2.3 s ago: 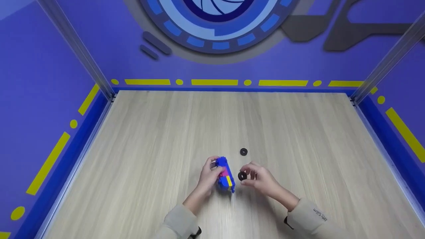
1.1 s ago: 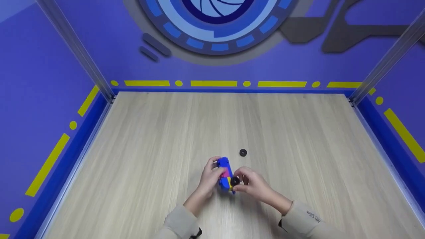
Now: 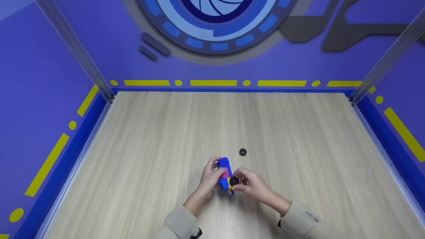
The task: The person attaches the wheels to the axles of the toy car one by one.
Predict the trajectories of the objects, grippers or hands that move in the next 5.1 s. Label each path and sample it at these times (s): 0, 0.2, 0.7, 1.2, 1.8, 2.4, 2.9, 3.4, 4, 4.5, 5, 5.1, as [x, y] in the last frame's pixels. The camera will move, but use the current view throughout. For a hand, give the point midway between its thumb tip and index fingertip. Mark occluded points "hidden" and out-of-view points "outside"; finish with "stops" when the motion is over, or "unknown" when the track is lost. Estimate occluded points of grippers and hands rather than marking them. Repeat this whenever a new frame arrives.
right hand: [235, 185] [235, 185] [233, 185] [231, 183] [230, 180] [230, 181] [230, 181] [230, 182] [232, 182] [243, 168] [246, 156] [246, 155]

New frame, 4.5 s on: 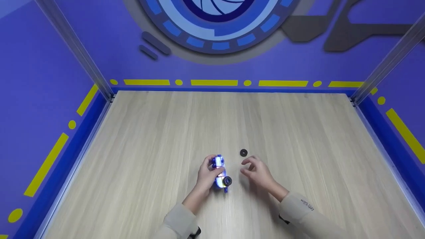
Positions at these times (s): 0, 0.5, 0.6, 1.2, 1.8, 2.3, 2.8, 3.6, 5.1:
small black toy wheel: [227, 181] [228, 181] [228, 181] [229, 182] [229, 182] [229, 182] [230, 183] [233, 184] [234, 187]
small black toy wheel: [244, 153] [244, 153] [244, 153] [243, 152] [244, 152] [245, 153] [244, 153] [236, 159] [233, 165]
left hand: [222, 163] [223, 163] [223, 163] [224, 164] [226, 164] [226, 165] [227, 165] [229, 165] [231, 168]
right hand: [244, 169] [246, 156] [246, 155] [246, 154] [245, 155] [247, 155] [245, 157] [237, 162] [234, 167]

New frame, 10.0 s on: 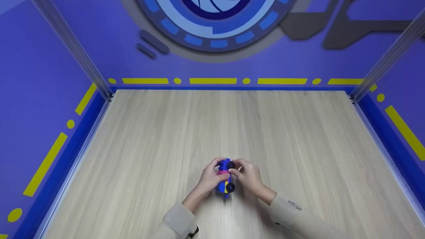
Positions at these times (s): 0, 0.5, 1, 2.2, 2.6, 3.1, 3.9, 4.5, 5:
blue, pink and yellow toy block car: [225, 177] [224, 177] [223, 174] [227, 175] [226, 175] [227, 175] [235, 160] [238, 149] [239, 145]
left hand: [231, 168] [230, 168] [229, 167] [232, 174] [232, 174] [231, 175] [231, 161] [233, 148] [234, 145]
right hand: [233, 168] [232, 169] [238, 167] [235, 172] [236, 174] [239, 174] [248, 161] [251, 150] [252, 146]

